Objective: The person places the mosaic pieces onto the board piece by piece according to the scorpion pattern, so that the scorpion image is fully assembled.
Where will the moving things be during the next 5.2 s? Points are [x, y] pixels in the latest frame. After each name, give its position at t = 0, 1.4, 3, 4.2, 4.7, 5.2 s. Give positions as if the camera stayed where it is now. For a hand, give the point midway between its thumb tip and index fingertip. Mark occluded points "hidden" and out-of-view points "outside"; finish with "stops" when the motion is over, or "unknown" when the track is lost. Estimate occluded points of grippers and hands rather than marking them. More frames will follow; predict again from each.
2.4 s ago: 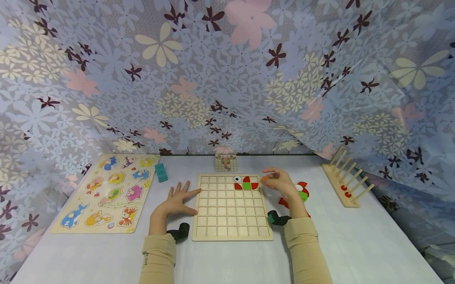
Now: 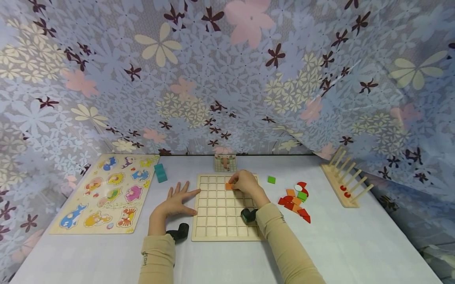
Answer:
red quarter-circle tile: [304, 192] [304, 192] [303, 191] [293, 177] [283, 174] [272, 174]
right hand: [235, 185] [259, 178] [306, 185] [293, 174] [287, 171] [277, 171]

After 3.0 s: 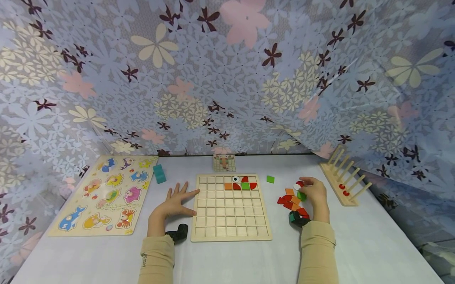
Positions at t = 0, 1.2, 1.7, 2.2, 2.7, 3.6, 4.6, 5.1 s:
red quarter-circle tile: [302, 190] [291, 176] [282, 174] [271, 174] [266, 173] [230, 177] [220, 186] [220, 187]
right hand: [305, 184] [291, 173] [286, 170] [275, 170] [271, 169] [235, 174] [226, 185] [226, 185]

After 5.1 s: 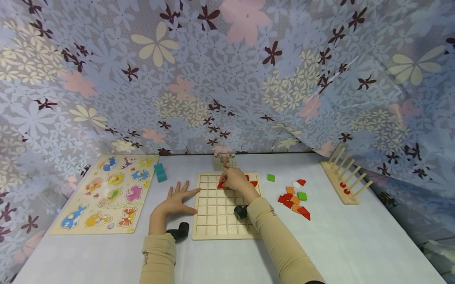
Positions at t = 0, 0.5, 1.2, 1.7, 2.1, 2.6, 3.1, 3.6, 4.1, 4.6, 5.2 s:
green square tile: [271, 177] [271, 177] hidden hidden [272, 178] [272, 182] [269, 179] [259, 174] [249, 173] [229, 175] [213, 183]
right hand: [227, 184] [238, 176] [259, 175] [272, 175] [275, 177] [275, 182] [273, 177] [263, 172] [254, 172] [235, 173] [218, 180]

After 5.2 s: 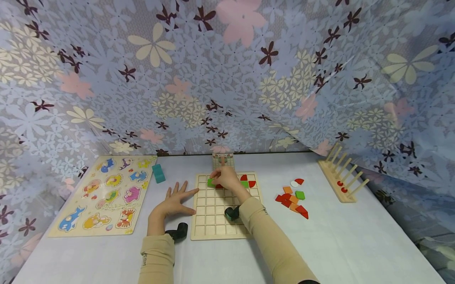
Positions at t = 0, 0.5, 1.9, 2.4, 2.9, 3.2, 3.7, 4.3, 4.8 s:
right hand: [217, 180] [216, 183] [244, 170] [261, 169] [283, 167] [296, 169] [300, 180] [300, 182] [296, 173]

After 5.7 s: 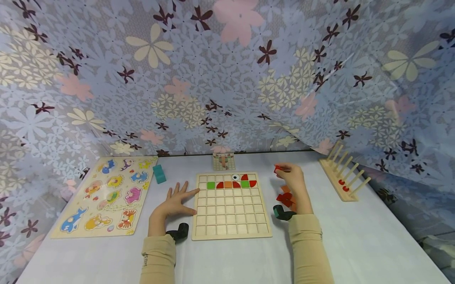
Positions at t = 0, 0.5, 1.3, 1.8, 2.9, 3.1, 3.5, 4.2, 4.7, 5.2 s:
red quarter-circle tile: [278, 170] [262, 170] [226, 176] [214, 178] [210, 178] stops
right hand: [280, 167] [266, 168] [231, 173] [219, 175] [218, 175] [218, 176] [218, 175] [237, 171] [256, 171] [272, 173]

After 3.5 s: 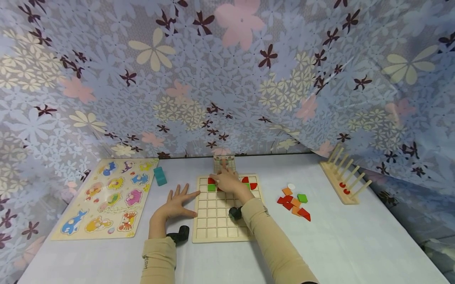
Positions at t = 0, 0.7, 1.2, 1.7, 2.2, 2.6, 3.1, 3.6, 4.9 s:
red quarter-circle tile: [287, 202] [287, 202] [287, 202] [287, 202] [287, 202] [284, 197] [278, 194] [272, 182] [232, 184]
right hand: [219, 177] [238, 173] [257, 173] [273, 175] [286, 189] [283, 197] [281, 194] [274, 183] [237, 182]

